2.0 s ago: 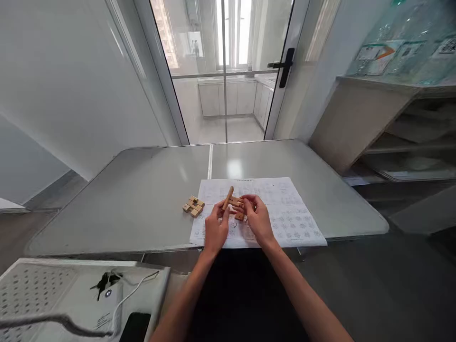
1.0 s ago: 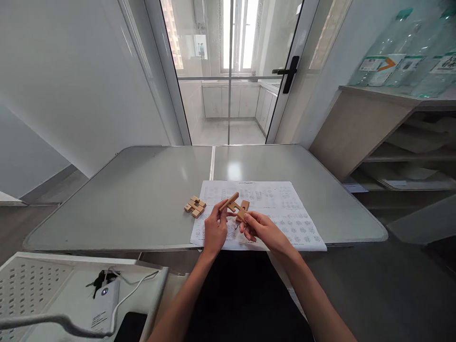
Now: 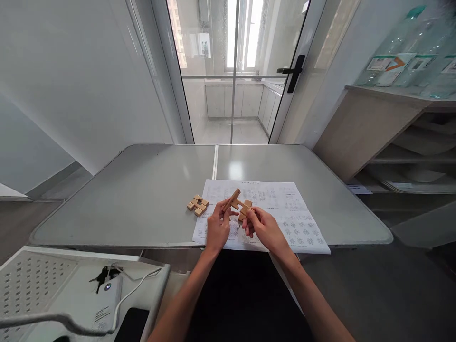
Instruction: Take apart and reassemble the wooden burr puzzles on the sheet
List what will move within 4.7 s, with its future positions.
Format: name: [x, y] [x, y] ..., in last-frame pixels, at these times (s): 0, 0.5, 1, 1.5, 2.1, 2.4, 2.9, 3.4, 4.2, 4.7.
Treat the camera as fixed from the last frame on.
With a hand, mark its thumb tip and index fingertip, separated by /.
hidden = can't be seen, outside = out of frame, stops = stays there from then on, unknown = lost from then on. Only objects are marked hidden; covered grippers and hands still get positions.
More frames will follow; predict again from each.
dark wooden puzzle slat: [232, 199] [233, 201] [240, 205] [239, 204] [243, 207] [244, 207] [258, 204] [265, 201] stops
dark slotted wooden puzzle piece: [242, 206] [243, 208] [236, 204] [237, 203] [239, 204] [240, 203] [254, 200] [261, 197] stops
dark C-notched wooden puzzle piece: [246, 209] [246, 209] [246, 209] [246, 209] [246, 209] [246, 209] [246, 209] [251, 205] [244, 197] [252, 199]
left hand: [231, 207]/[232, 199] [232, 207]/[234, 200] [237, 212]/[239, 205] [239, 213]/[240, 205] [240, 215]/[242, 209] [241, 215]/[243, 210] [245, 217]/[243, 209] [246, 212]/[241, 214] [229, 188]/[232, 193] [241, 194]/[239, 202]
right hand: [245, 207]/[242, 218] [246, 209]/[245, 220] [242, 208]/[239, 217] [242, 207]/[238, 216] [244, 208]/[241, 218] [245, 209]/[241, 217] [259, 208]/[254, 213] [267, 206]/[262, 211] stops

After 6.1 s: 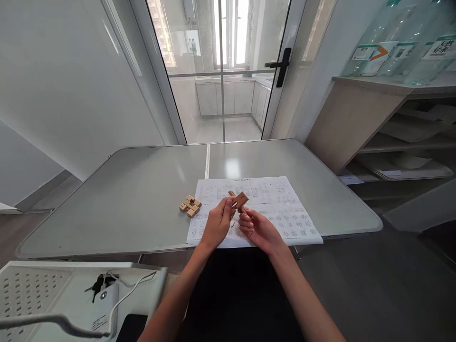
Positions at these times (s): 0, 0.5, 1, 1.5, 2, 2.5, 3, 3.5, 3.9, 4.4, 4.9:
dark wooden puzzle slat: [235, 199] [236, 200] [235, 201] [236, 203] [237, 207] [236, 209] [259, 198] [282, 181] [278, 179] stops
dark slotted wooden puzzle piece: [240, 209] [241, 211] [241, 211] [242, 214] [240, 215] [238, 216] [258, 203] [283, 186] [279, 183] stops
dark C-notched wooden puzzle piece: [238, 201] [241, 204] [241, 205] [241, 206] [241, 209] [239, 208] [260, 198] [284, 182] [280, 178] stops
left hand: [232, 200]/[240, 204] [233, 206]/[238, 205] [233, 206]/[237, 205] [232, 208]/[232, 204] [231, 205]/[230, 206] [226, 203]/[227, 205] [228, 210]/[228, 209] [235, 210]/[236, 210] [235, 210]/[237, 211] [236, 211]/[239, 213] [231, 214]/[235, 214]
right hand: [243, 209]/[249, 214] [244, 211]/[250, 214] [244, 212]/[250, 215] [244, 213]/[250, 218] [243, 217]/[244, 225] [243, 220]/[241, 231] [262, 203]/[263, 213] [279, 182]/[282, 188] [273, 180]/[277, 187] [268, 196]/[271, 204] [268, 202]/[270, 211]

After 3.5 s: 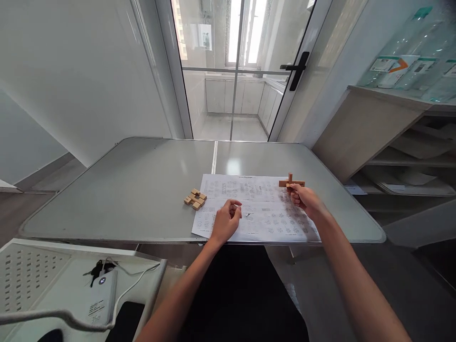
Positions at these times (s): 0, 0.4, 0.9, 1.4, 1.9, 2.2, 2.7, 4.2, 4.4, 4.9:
light notched wooden puzzle bar: [199, 201] [199, 201] [199, 201] [199, 201] [199, 201] [202, 199] [203, 200] [254, 218] stops
light notched wooden puzzle bar: [195, 199] [195, 199] [195, 199] [195, 199] [195, 199] [199, 195] [201, 196] [248, 220] stops
light notched wooden puzzle bar: [191, 196] [191, 196] [191, 196] [191, 196] [191, 196] [197, 190] hidden [245, 222] [242, 220] [240, 219]
left hand: [242, 207]/[243, 208] [242, 208]/[243, 209] [243, 209]/[245, 211] [238, 211]/[240, 212] [208, 200]/[195, 188] [208, 197]/[198, 187] [208, 199]/[202, 191] [257, 231]/[255, 207] [251, 233]/[246, 208] [248, 231]/[243, 207]
right hand: [286, 184]/[289, 191] [280, 182]/[283, 189] [275, 197]/[277, 205] [275, 203]/[275, 212] stops

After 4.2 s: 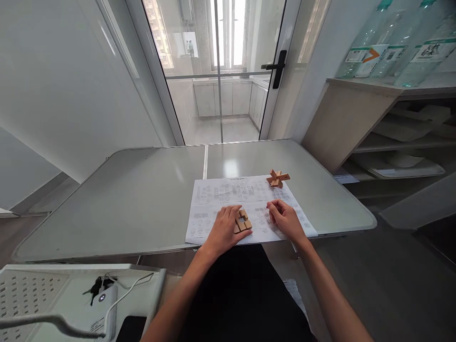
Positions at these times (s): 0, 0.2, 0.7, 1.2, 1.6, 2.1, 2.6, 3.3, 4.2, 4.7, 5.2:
light notched wooden puzzle bar: [246, 219] [246, 220] [246, 220] [246, 220] [246, 219] [247, 216] [247, 215] [247, 214] [262, 203] [265, 201] [257, 204]
light notched wooden puzzle bar: [240, 222] [240, 222] [239, 222] [239, 222] [239, 222] [239, 222] [239, 222] [239, 222] [250, 214] [251, 209] [233, 214]
light notched wooden puzzle bar: [236, 225] [232, 223] [229, 223] [227, 222] [225, 220] [225, 221] [226, 221] [227, 221] hidden hidden hidden
left hand: [250, 232]/[246, 208] [245, 235]/[238, 211] [241, 233]/[234, 209] [240, 232]/[233, 209] [240, 231]/[232, 208] [241, 231]/[232, 209] [241, 231]/[232, 209] [242, 232]/[233, 209] [260, 216]/[243, 195] [259, 216]/[249, 195] [238, 221]/[224, 198]
right hand: [268, 202]/[269, 211] [267, 203]/[268, 211] [266, 203]/[268, 212] [249, 219]/[250, 220] [247, 222]/[247, 219] [249, 217]/[252, 217] [252, 212]/[254, 216] [250, 213]/[253, 216] [261, 205]/[260, 205] [265, 204]/[264, 204] [263, 202]/[260, 205]

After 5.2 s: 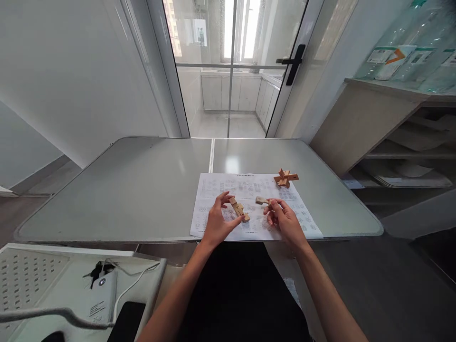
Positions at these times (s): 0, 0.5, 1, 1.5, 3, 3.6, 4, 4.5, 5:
light notched wooden puzzle bar: [264, 201] [243, 204] [242, 210] [242, 212] [241, 214] [242, 215] [242, 216] [241, 214] [229, 201]
light notched wooden puzzle bar: [239, 209] [241, 215] [241, 216] [243, 219] [244, 221] [245, 222] [245, 223] [244, 221] [241, 212]
left hand: [243, 216]/[231, 193] [244, 223]/[234, 196] [244, 224]/[239, 199] [245, 226]/[243, 204] [248, 228]/[242, 202] [246, 228]/[244, 205] [245, 228]/[244, 206] [247, 228]/[243, 205] [238, 210]/[225, 195]
right hand: [272, 200]/[267, 202] [248, 205]/[247, 208] [245, 210]/[243, 213] [246, 209]/[247, 213] [244, 207]/[241, 215] [244, 208]/[242, 215] [244, 208]/[242, 216] [243, 206]/[242, 215] [244, 207]/[245, 212]

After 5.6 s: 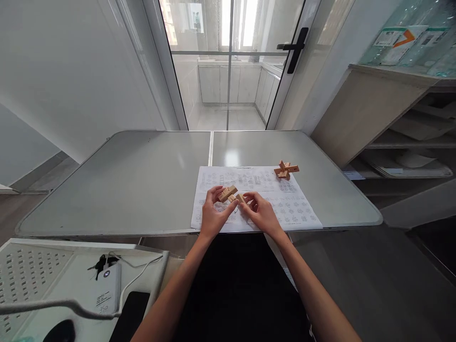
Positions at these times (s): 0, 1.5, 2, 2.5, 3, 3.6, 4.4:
light notched wooden puzzle bar: [228, 194] [234, 198] [234, 198] [234, 197] [237, 200] stops
left hand: [237, 201]/[224, 188] [244, 209]/[231, 190] [245, 209]/[231, 190] [246, 209]/[232, 191] [248, 214]/[238, 192] [248, 216]/[241, 194] [245, 214]/[242, 193]

